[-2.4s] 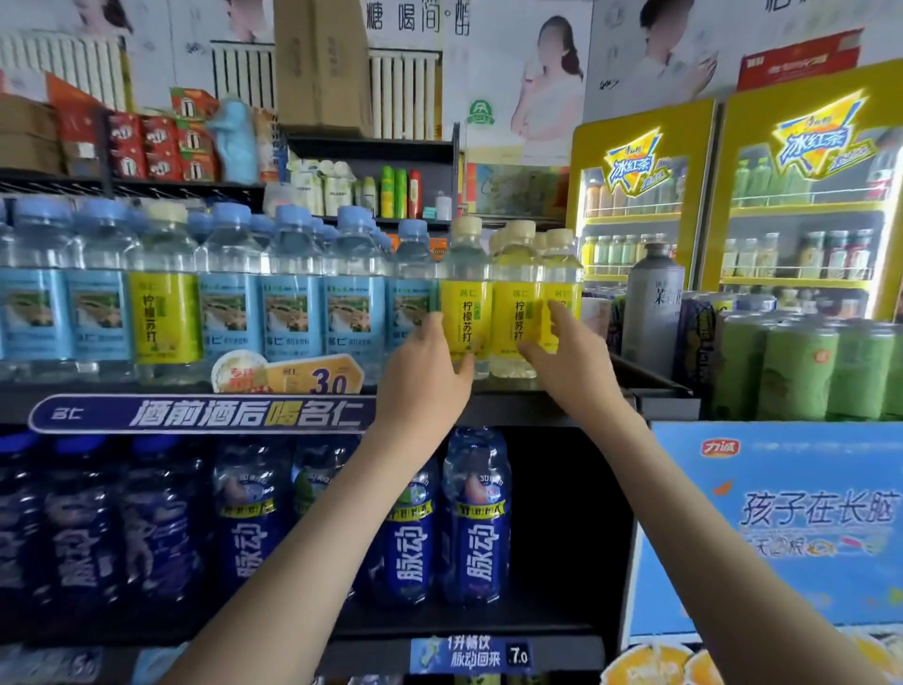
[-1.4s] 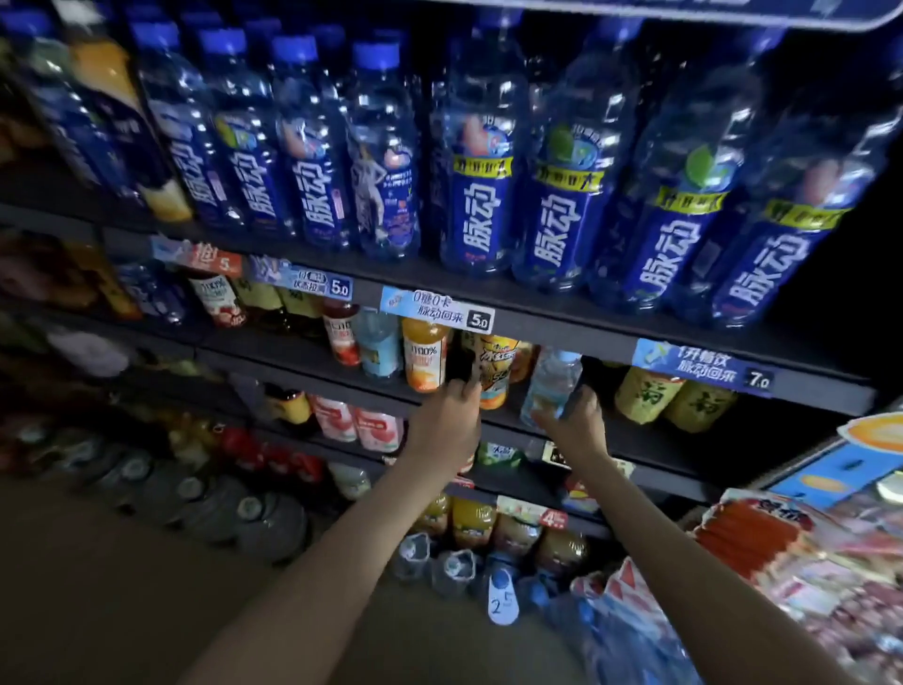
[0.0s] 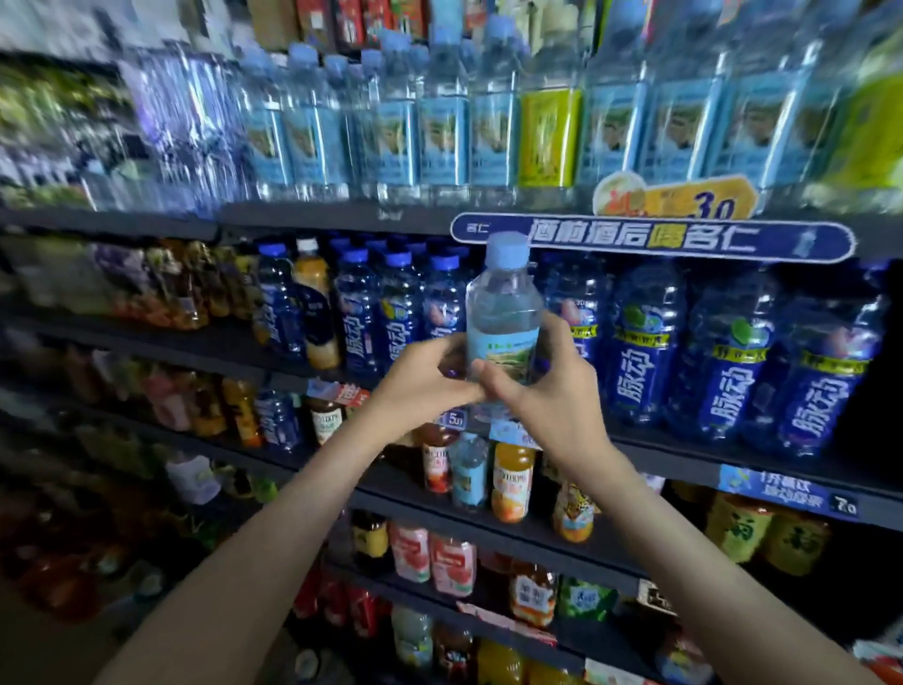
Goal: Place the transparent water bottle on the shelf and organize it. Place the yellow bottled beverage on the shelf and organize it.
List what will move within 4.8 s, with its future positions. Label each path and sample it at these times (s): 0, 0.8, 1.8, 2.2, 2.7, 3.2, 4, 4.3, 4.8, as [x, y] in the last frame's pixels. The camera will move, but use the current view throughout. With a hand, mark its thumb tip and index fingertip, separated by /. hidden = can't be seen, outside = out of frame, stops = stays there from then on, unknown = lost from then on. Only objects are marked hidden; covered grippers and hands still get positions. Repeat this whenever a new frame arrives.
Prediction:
clear water bottle with light blue label: [504, 328] [361, 116] [401, 132] stops
yellow-label lemon soda bottle: [550, 116] [550, 116] [550, 116] [550, 116] [550, 116] [560, 124] outside outside outside
left hand: [488, 390]/[497, 348] [336, 169]/[324, 107] [358, 189]/[330, 117] [465, 181]/[457, 107] [486, 151]/[476, 75] [502, 142]/[490, 72] [615, 169]/[600, 95] [788, 171]/[795, 78] [787, 184]/[803, 82]
right hand: [475, 366]/[520, 313] [313, 143]/[360, 128] [380, 148]/[394, 109] [518, 145]/[603, 108] [514, 83]/outside [513, 79]/[584, 5] outside outside outside

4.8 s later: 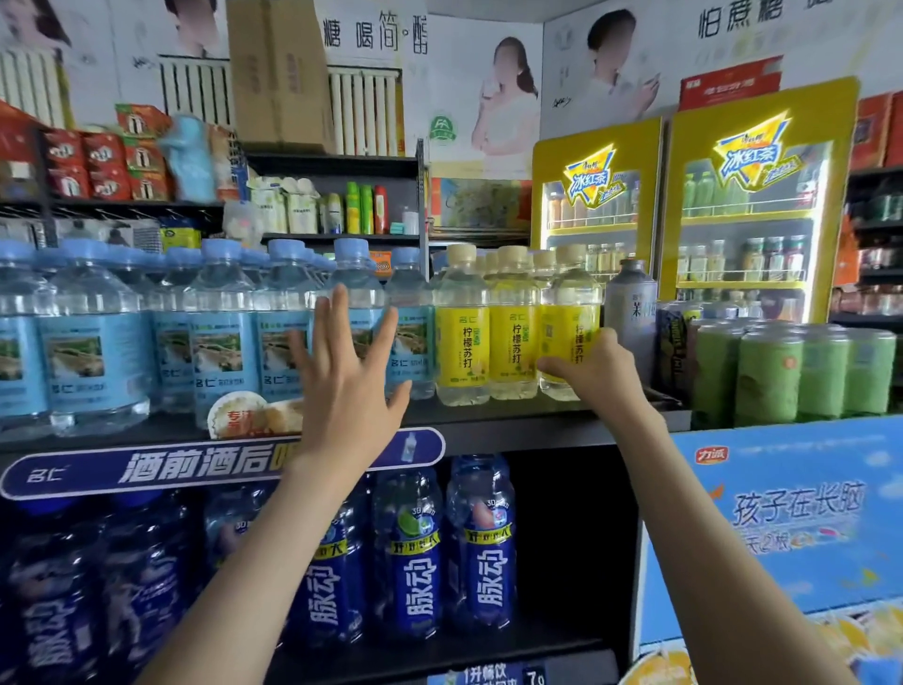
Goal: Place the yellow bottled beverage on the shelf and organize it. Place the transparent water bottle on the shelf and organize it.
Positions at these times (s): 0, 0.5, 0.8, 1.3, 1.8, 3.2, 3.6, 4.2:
yellow-label lemon soda bottle: [570, 325] [561, 324] [549, 332] stops
clear water bottle with light blue label: hidden hidden outside outside outside outside outside [171, 331]
left hand: [400, 382]/[381, 307] [390, 398]/[375, 353] [381, 528]/[373, 483] outside outside outside outside [25, 401]/[3, 311]
right hand: [536, 356]/[584, 345] [543, 372]/[580, 350] [456, 519]/[464, 489] outside outside outside outside [90, 369]/[192, 315]

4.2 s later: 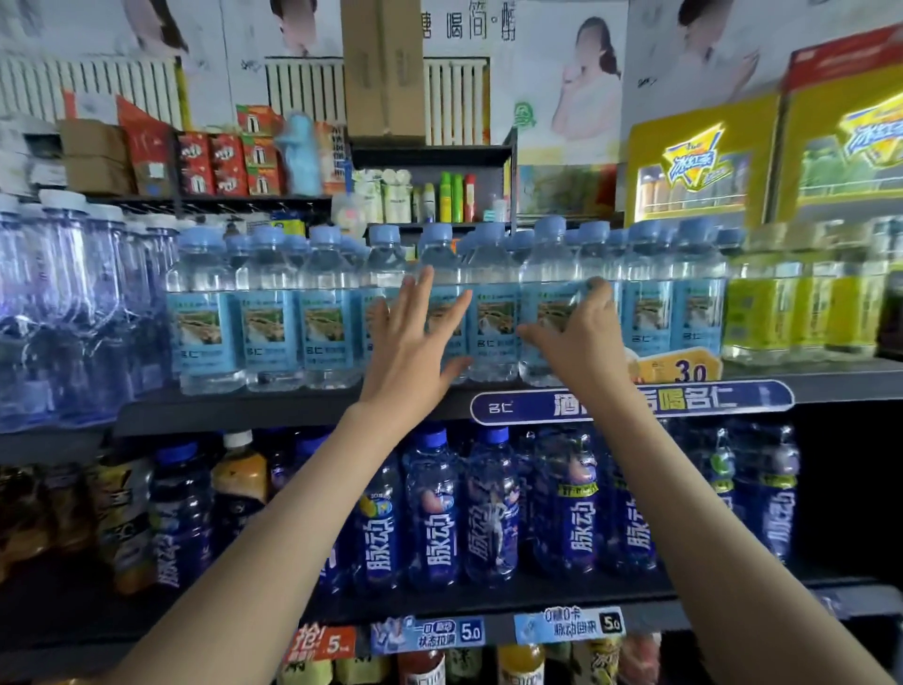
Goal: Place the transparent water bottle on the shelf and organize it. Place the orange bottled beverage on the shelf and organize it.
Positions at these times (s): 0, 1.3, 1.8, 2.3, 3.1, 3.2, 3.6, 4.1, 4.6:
clear water bottle with light blue label: [550, 299] [544, 319] hidden hidden hidden hidden hidden hidden hidden
orange juice bottle with white label: [521, 667] hidden [518, 673] outside outside outside outside outside outside
left hand: [464, 354]/[465, 281] [479, 641]/[485, 574] outside outside outside outside outside outside outside
right hand: [518, 328]/[582, 285] [517, 629]/[520, 593] outside/[536, 660] outside outside outside outside outside outside

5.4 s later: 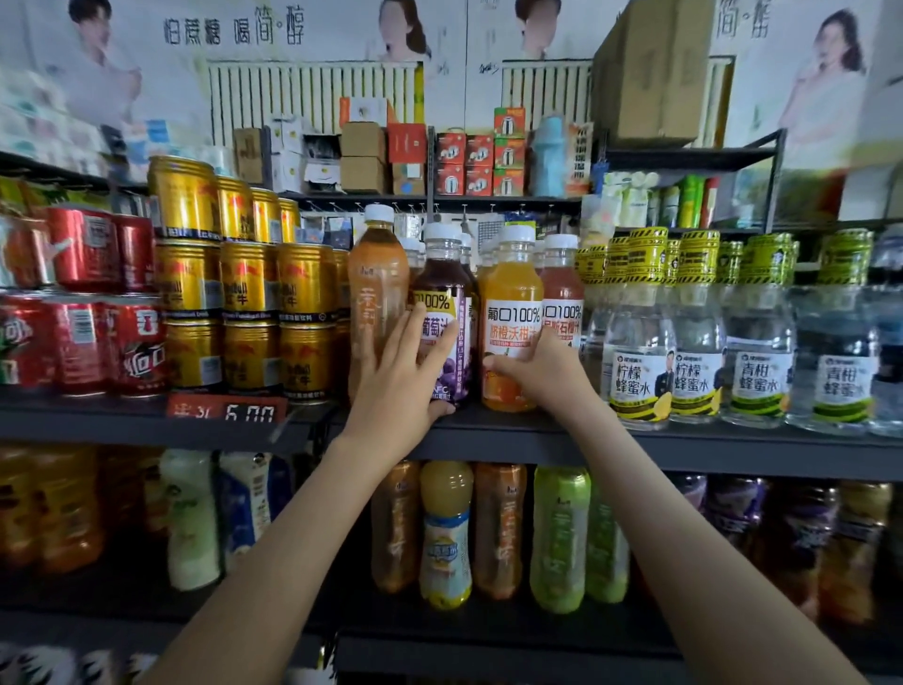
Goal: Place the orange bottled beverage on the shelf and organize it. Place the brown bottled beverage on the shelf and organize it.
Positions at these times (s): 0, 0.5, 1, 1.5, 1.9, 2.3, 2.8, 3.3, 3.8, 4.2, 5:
brown iced tea bottle with white cap: outside outside outside outside outside outside outside outside outside outside [843, 655]
left hand: [452, 397]/[453, 309] [618, 564]/[607, 532] outside outside outside outside outside outside outside outside outside/[817, 665]
right hand: [484, 359]/[522, 344] [624, 532]/[625, 516] outside outside outside outside outside outside outside outside outside/[828, 662]

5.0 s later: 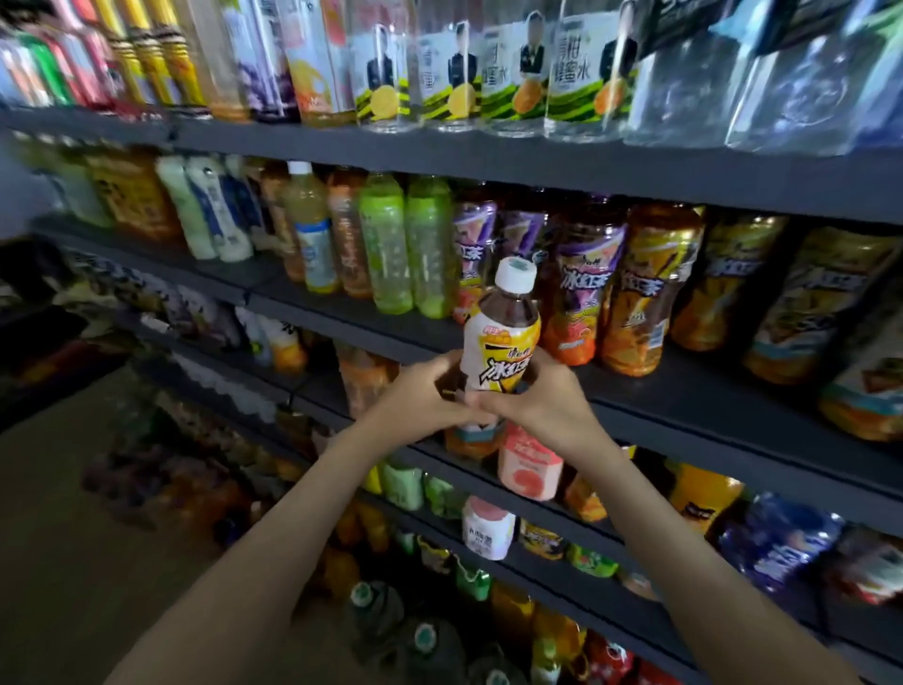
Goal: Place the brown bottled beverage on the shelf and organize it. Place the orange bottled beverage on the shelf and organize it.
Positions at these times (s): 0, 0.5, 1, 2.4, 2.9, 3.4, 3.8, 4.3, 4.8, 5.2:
brown iced tea bottle with white cap: [494, 353] [616, 382] [818, 368] [823, 325] stops
orange milk tea bottle with navy label: outside outside outside outside outside outside outside [452, 422] [252, 316] [197, 238]
left hand: [495, 413]/[489, 363] [591, 440]/[615, 384] [645, 350]/[661, 280] [789, 439]/[824, 362] outside outside outside [445, 486]/[437, 418] [210, 366]/[220, 343] [155, 295]/[158, 271]
right hand: [466, 398]/[487, 357] [566, 410]/[602, 383] [750, 381]/[798, 370] outside outside outside outside [408, 453]/[444, 433] [223, 329]/[265, 313] [173, 254]/[206, 247]

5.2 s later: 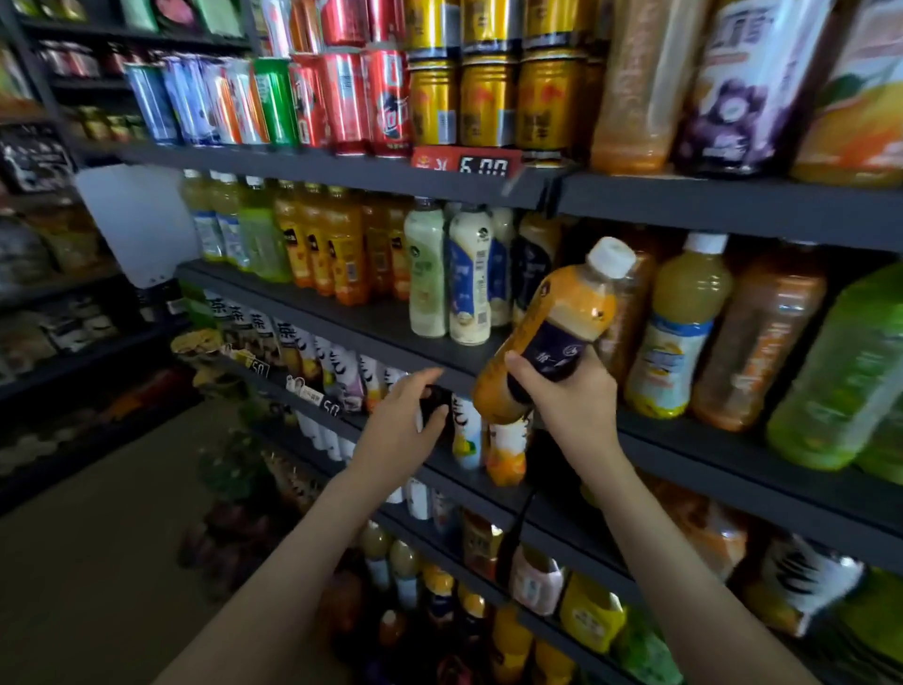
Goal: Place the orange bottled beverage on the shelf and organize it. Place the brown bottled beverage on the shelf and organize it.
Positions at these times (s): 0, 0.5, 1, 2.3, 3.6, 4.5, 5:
orange milk tea bottle with navy label: [550, 335] [541, 308] [509, 296] [520, 286] hidden hidden hidden
left hand: [446, 402]/[442, 364] [427, 322]/[427, 269] [444, 318]/[425, 261] [429, 326]/[405, 258] outside outside outside
right hand: [512, 356]/[540, 343] [509, 312]/[544, 322] [483, 311]/[523, 304] [489, 324]/[542, 309] outside outside outside

